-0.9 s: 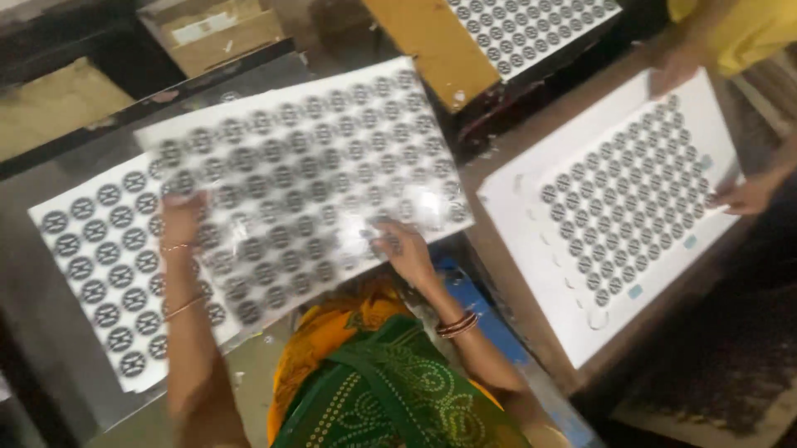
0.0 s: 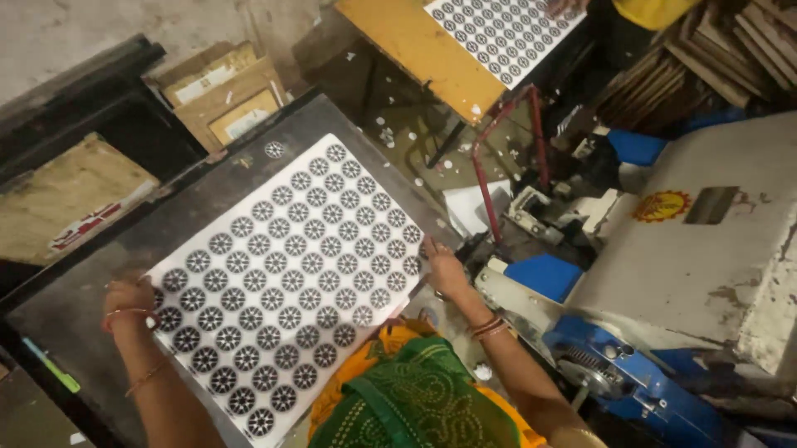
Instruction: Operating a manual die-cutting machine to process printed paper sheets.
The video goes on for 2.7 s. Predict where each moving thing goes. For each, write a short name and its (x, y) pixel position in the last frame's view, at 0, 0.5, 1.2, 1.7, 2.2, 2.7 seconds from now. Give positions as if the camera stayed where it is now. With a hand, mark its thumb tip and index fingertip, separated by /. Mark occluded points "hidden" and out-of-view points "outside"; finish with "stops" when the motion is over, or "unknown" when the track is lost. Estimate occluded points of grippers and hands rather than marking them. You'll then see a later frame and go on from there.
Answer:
white sheet printed with black wheel circles: (281, 286) (250, 281) (250, 281) (250, 281) hidden hidden
white sheet printed with black wheel circles: hidden hidden (632, 192) (335, 246) (281, 288) (282, 278)
left hand: (148, 271)/(127, 273) (305, 232)/(299, 217) (521, 245)/(519, 240) (229, 276)/(212, 283) (132, 282)/(100, 292) (163, 260)/(142, 260)
right hand: (427, 278)/(429, 236) (550, 249)/(548, 265) (583, 218)/(599, 210) (451, 253)/(443, 239) (416, 281)/(413, 222) (425, 267)/(431, 239)

